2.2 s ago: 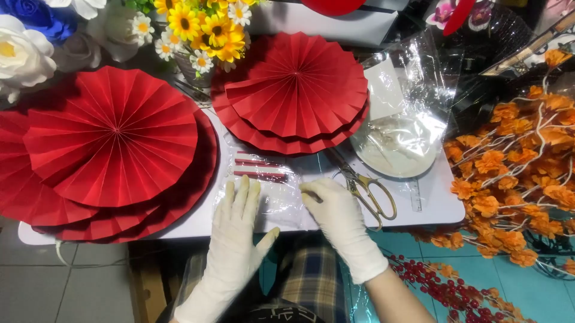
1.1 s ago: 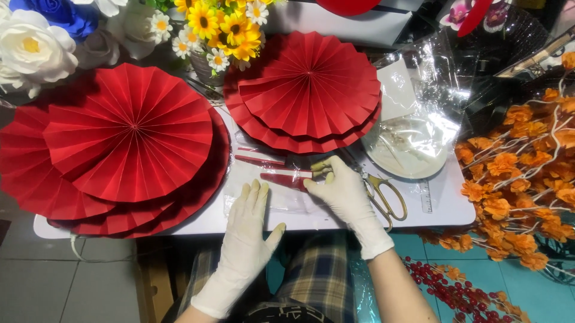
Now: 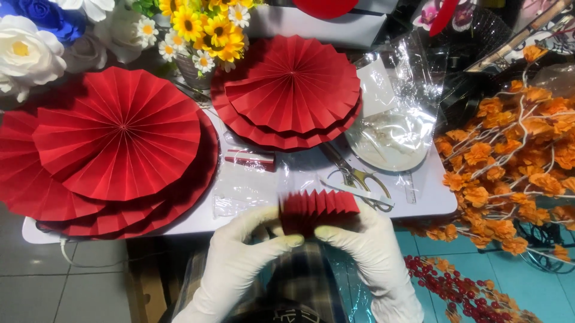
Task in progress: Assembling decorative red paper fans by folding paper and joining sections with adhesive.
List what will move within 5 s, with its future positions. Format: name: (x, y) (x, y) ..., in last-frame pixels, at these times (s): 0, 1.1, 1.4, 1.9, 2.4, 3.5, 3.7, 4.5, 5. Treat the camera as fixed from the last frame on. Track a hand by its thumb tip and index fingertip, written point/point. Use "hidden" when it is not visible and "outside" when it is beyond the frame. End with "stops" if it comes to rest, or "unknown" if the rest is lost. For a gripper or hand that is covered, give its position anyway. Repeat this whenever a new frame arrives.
small pleated red paper fan: (318, 211) (358, 109) (329, 129) (303, 162) (280, 168) (304, 167) (276, 176) (315, 176) (291, 185)
white tape backing strip: hidden hidden hidden hidden hidden (335, 175) (316, 179) (343, 159) (307, 192)
left hand: (299, 242)/(291, 210) (303, 174)/(294, 142) (260, 148)/(230, 95) (305, 188)/(293, 150) (274, 168)/(259, 127) (280, 185)/(273, 129) (257, 195)/(232, 139) (302, 266)/(330, 250) (298, 207)/(293, 174)
right hand: (314, 233)/(320, 199) (372, 141)/(355, 132) (349, 147)/(354, 119) (316, 184)/(318, 143) (311, 196)/(304, 156) (335, 193)/(358, 133) (330, 195)/(340, 149) (334, 200)/(342, 166) (314, 214)/(322, 172)

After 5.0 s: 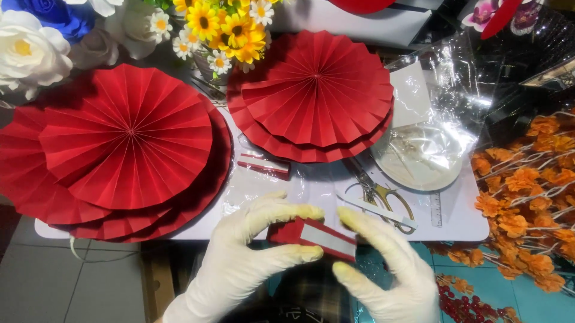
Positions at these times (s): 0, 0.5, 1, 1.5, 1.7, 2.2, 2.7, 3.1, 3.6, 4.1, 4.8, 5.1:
small pleated red paper fan: (312, 239) (305, 243) (304, 245) (292, 199) (289, 195) (285, 188) (284, 187) (297, 193) (298, 193) (282, 181) (299, 188) (299, 187)
left hand: (316, 257)/(314, 216) (314, 251)/(321, 215) (318, 256)/(320, 213) (322, 242)/(322, 219) (320, 237)/(327, 221) (317, 227)/(327, 214) (315, 226)/(331, 214) (334, 242)/(337, 220) (333, 240)/(337, 224) (316, 216)/(339, 219) (337, 226)/(340, 223) (334, 225)/(343, 222)
right hand: (335, 265)/(347, 214) (314, 246)/(327, 244) (320, 263)/(330, 232) (319, 256)/(339, 230) (320, 254)/(341, 232) (320, 252)/(339, 229) (327, 250)/(348, 245) (333, 253)/(354, 251) (340, 252)/(356, 246) (335, 239)/(343, 238) (339, 236)/(348, 243) (333, 236)/(343, 239)

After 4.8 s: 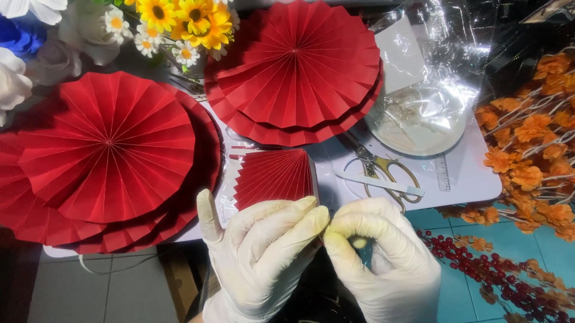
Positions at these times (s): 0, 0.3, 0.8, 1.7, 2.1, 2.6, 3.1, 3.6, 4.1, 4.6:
small pleated red paper fan: (274, 179) (274, 178) (283, 179) (310, 233) (314, 241) (316, 244) (316, 244) (316, 250) (325, 243) (328, 280)
white tape backing strip: hidden hidden hidden hidden hidden hidden hidden hidden (331, 241) (339, 284)
left hand: (321, 213)/(321, 211) (317, 213)/(324, 210) (333, 216)/(327, 213) (332, 257)/(320, 211) (323, 250)/(319, 210) (330, 260)/(330, 216) (328, 259)/(327, 218) (330, 262)/(332, 219) (330, 258)/(329, 216) (330, 296)/(325, 238)
right hand: (324, 223)/(333, 231) (318, 225)/(328, 227) (330, 233)/(331, 232) (339, 250)/(379, 268) (331, 252)/(367, 257) (322, 257)/(384, 274) (319, 252)/(362, 267) (321, 252)/(353, 277) (342, 235)/(333, 217) (333, 262)/(300, 226)

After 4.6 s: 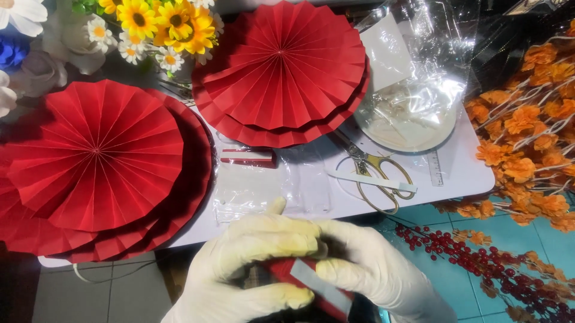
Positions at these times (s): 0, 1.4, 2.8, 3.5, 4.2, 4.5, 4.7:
small pleated red paper fan: (310, 283) (293, 196) (323, 180) (309, 197) (320, 186) (322, 191) (320, 194)
left hand: (311, 299)/(304, 241) (298, 229)/(299, 212) (300, 248)/(300, 246) (299, 245)/(300, 243) (305, 247)/(302, 235) (306, 248)/(304, 245) (307, 248)/(306, 242)
right hand: (314, 265)/(285, 229) (319, 228)/(321, 214) (308, 247)/(309, 230) (302, 239)/(305, 232) (310, 243)/(314, 230) (316, 248)/(315, 234) (310, 245)/(312, 238)

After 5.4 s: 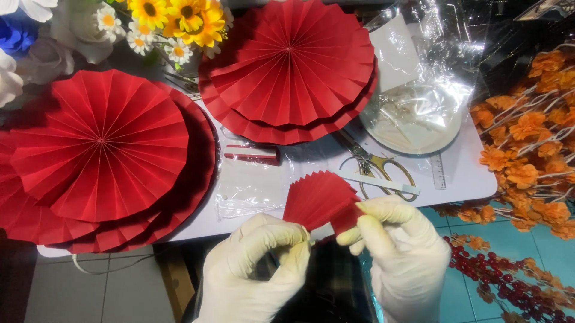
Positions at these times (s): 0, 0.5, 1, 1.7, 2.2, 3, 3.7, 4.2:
small pleated red paper fan: (322, 203) (373, 179) (420, 173) (449, 177) (429, 191) (372, 188) (316, 228) (300, 214)
white tape backing strip: (321, 233) (299, 221) (226, 217) (331, 162) (293, 171) stops
left hand: (308, 247)/(309, 245) (257, 243)/(252, 239) (224, 218)/(215, 210) (320, 165)/(336, 148) (310, 198)/(275, 168) (327, 210)/(319, 191) (311, 228)/(307, 204) (264, 196)/(239, 151)
right hand: (358, 222)/(359, 209) (431, 176)/(434, 170) (474, 176)/(478, 171) (518, 186)/(521, 178) (479, 177)/(468, 173) (445, 186)/(447, 183) (415, 214)/(406, 171) (339, 245)/(332, 211)

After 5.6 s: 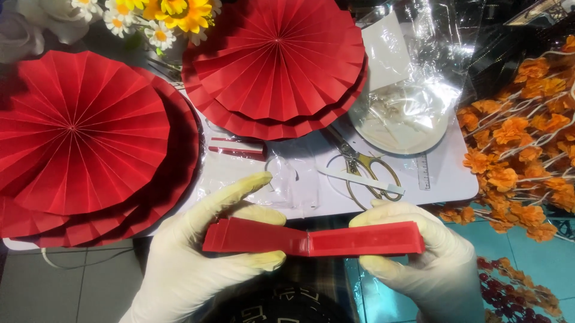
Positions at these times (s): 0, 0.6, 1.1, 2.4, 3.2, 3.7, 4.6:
small pleated red paper fan: (311, 240) (309, 248) (312, 251) (311, 257) (313, 257) (321, 248) (334, 236)
left hand: (282, 262)/(267, 177) (283, 269)/(278, 224) (280, 254)/(267, 216) (319, 269)/(311, 232) (310, 283)/(318, 232) (317, 270)/(319, 237) (327, 263)/(314, 244)
right hand: (358, 258)/(359, 231) (348, 260)/(352, 243) (362, 270)/(363, 229) (329, 256)/(320, 240) (322, 251)/(328, 241) (333, 244)/(327, 235) (341, 228)/(344, 225)

